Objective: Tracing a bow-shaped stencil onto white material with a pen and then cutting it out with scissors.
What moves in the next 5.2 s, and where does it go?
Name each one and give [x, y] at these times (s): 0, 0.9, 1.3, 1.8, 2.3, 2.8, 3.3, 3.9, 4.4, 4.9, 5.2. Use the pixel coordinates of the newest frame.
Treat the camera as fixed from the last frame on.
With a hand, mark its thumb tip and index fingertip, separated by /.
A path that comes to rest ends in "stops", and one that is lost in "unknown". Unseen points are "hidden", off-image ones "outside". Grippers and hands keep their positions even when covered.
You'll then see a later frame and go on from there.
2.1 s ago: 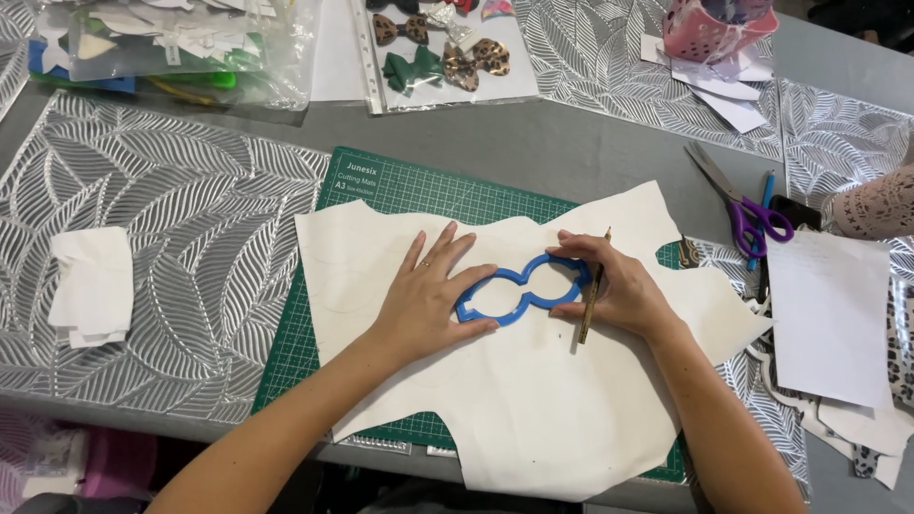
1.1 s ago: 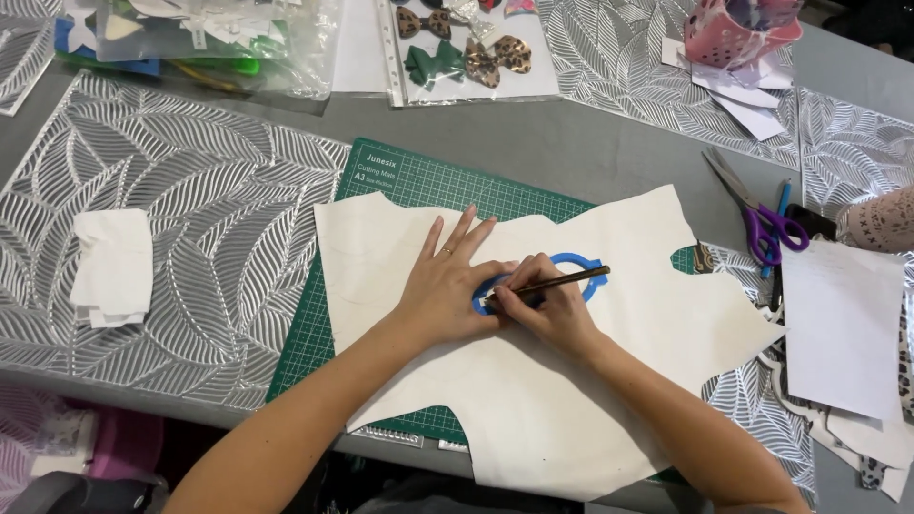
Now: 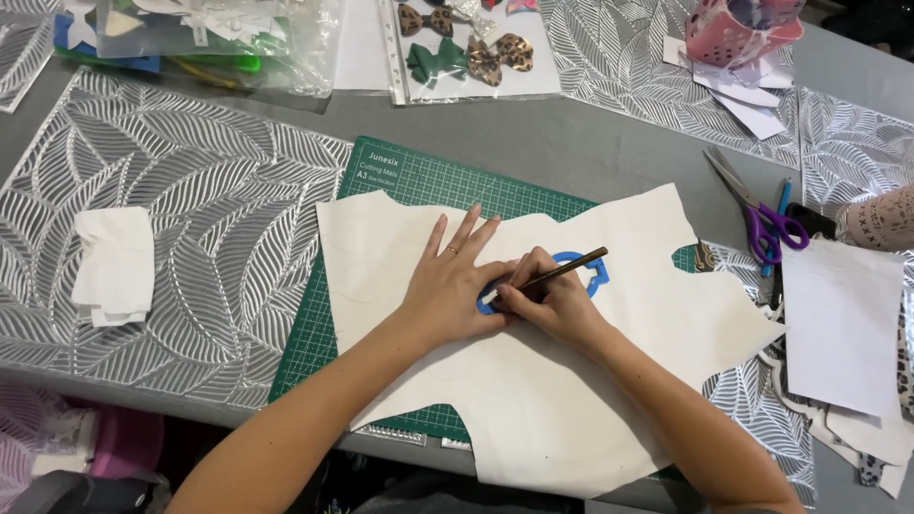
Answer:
brown pen: [551, 276] [583, 237] [590, 238] [618, 233] [633, 226] [562, 268] [548, 272] [582, 292] [606, 275] [619, 245] [649, 254]
left hand: [507, 318]/[514, 265] [525, 323]/[518, 266] [524, 323]/[518, 266] [525, 324]/[517, 266] [525, 324]/[518, 267] [520, 325]/[515, 267] [515, 322]/[514, 267] [524, 324]/[518, 267] stops
right hand: [496, 295]/[512, 288] [542, 274]/[557, 265] [548, 272]/[561, 264] [582, 270]/[595, 265] [597, 261]/[607, 253] [513, 289]/[528, 273] [496, 290]/[516, 278] [537, 277]/[554, 281] [549, 274]/[571, 276] [563, 253]/[583, 253] [592, 256]/[613, 255]

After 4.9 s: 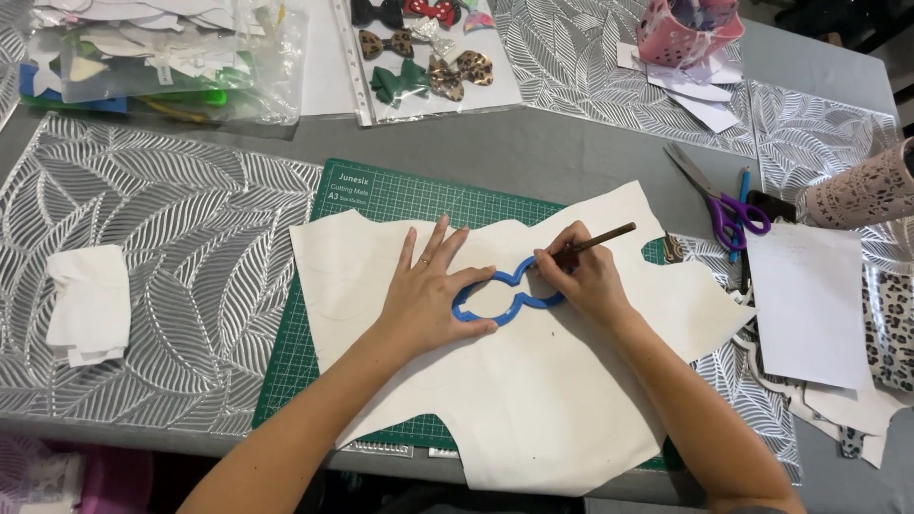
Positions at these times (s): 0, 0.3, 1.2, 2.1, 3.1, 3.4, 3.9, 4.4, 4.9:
blue bow-shaped stencil: [517, 288] [518, 290] [519, 281] [528, 325] stops
brown pen: [586, 244] [615, 251] [575, 285] [590, 326] stops
left hand: [501, 329]/[490, 273] [502, 328]/[491, 272] [471, 358]/[454, 227] [488, 380]/[458, 313] [488, 382]/[460, 315] [497, 377]/[468, 312] [511, 370]/[492, 313] stops
right hand: [532, 256]/[552, 254] [562, 257]/[582, 254] [539, 303]/[542, 248] [548, 349]/[556, 281] stops

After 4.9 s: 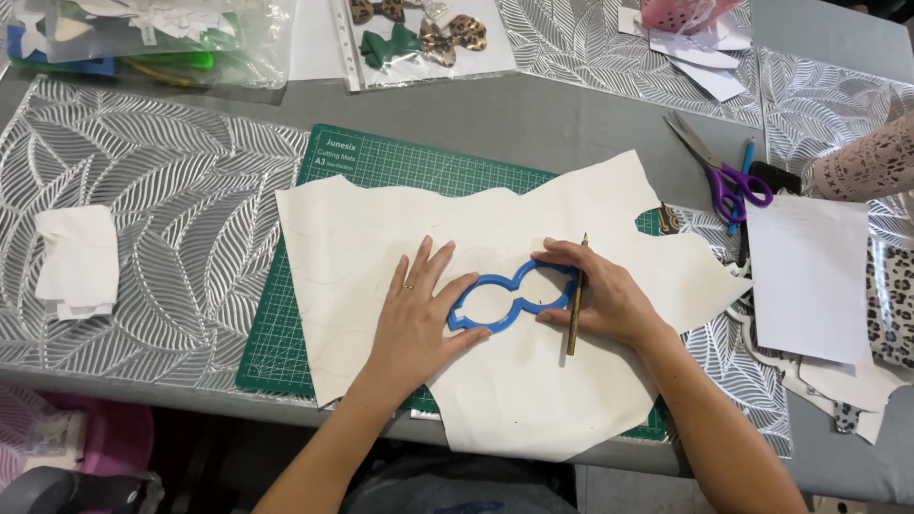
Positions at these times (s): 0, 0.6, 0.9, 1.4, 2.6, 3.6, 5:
brown pen: [577, 296] [583, 293] [575, 276] [525, 295] [528, 275] [566, 250] [535, 285]
right hand: [536, 320]/[546, 243] [540, 316]/[543, 250] [527, 291]/[530, 278] [478, 304]/[495, 296] [488, 305]/[506, 296] [530, 279]/[545, 270] [490, 299]/[507, 291]

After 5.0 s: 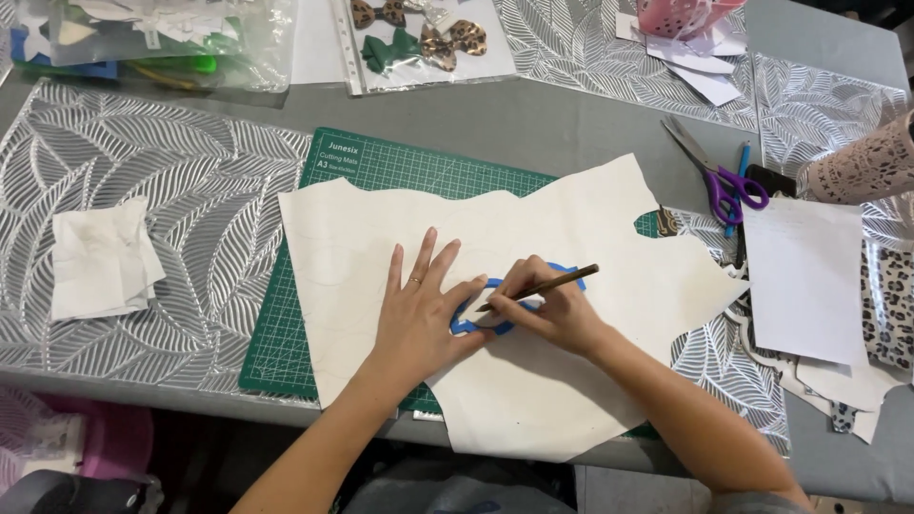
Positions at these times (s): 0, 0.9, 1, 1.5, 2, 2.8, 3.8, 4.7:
blue bow-shaped stencil: [517, 298] [516, 300] [516, 299] [518, 298] [518, 297] [516, 289] [510, 352] [493, 334]
brown pen: [538, 288] [530, 283] [539, 288] [580, 284] [598, 261] [594, 292] [579, 347] [561, 340]
left hand: [495, 334]/[482, 283] [492, 338]/[482, 282] [496, 338]/[482, 282] [498, 337]/[483, 282] [498, 336]/[484, 282] [500, 360]/[485, 266] [409, 395]/[386, 377] [444, 398]/[412, 327]
right hand: [493, 303]/[510, 294] [483, 294]/[501, 287] [496, 285]/[515, 284] [534, 282]/[552, 282] [554, 258]/[570, 261] [556, 281]/[546, 258] [541, 381]/[535, 311] [523, 364]/[526, 294]

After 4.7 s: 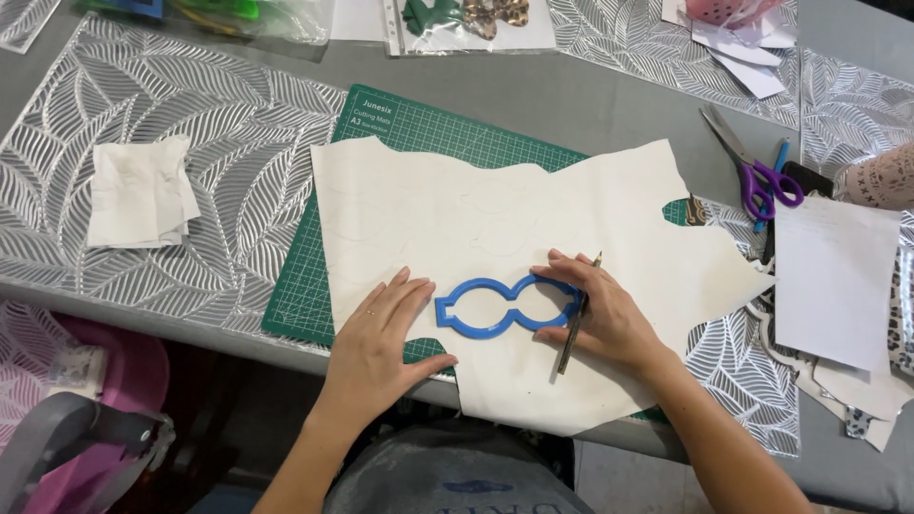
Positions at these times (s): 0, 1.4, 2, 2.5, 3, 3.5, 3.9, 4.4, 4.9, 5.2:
blue bow-shaped stencil: [510, 304] [515, 319] [511, 322] [512, 320] [510, 323] [510, 323] [506, 323] [511, 322] stops
brown pen: [578, 316] [598, 323] [611, 298] [523, 315] [520, 329] [514, 316] [531, 290] [557, 275] [574, 281] [600, 260]
left hand: [457, 360]/[432, 287] [489, 357]/[475, 298] [493, 363]/[476, 299] [480, 358]/[473, 299] [476, 357]/[473, 301] [480, 358]/[471, 302] [490, 362]/[472, 301] stops
right hand: [537, 337]/[547, 268] [555, 346]/[566, 268] [591, 334]/[567, 277] [467, 331]/[488, 321] [465, 330]/[483, 325] [464, 331]/[483, 323] [491, 327]/[509, 316] [513, 308]/[533, 300] [535, 314]/[553, 307] [562, 296]/[573, 290]

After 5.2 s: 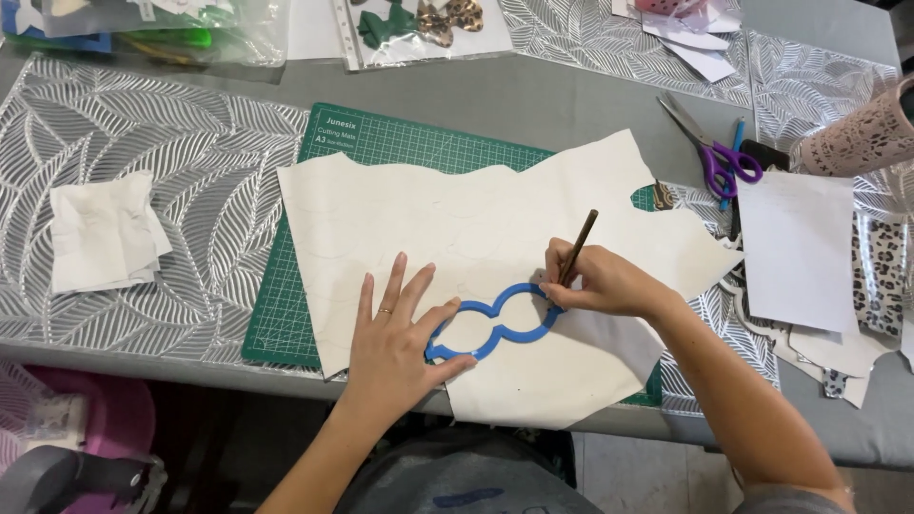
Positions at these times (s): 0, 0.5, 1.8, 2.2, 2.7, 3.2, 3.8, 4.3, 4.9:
blue bow-shaped stencil: [496, 321] [495, 321] [494, 320] [494, 321] [495, 320] [497, 320] [509, 362] [499, 366] [688, 196]
brown pen: [574, 254] [577, 274] [544, 337] [559, 320] [566, 282] [611, 297] [594, 359] [560, 369] [738, 240]
left hand: [479, 363]/[456, 306] [482, 365]/[456, 306] [479, 365]/[455, 304] [481, 365]/[456, 304] [481, 362]/[457, 305] [480, 362]/[458, 305] [483, 401]/[471, 346] [414, 416]/[405, 413] [237, 395]/[232, 345]
right hand: [541, 293]/[551, 286] [556, 296]/[563, 288] [490, 319]/[505, 324] [506, 312]/[525, 315] [516, 287]/[535, 289] [562, 290]/[581, 294] [542, 401]/[540, 332] [504, 392]/[510, 333] [705, 219]/[708, 204]

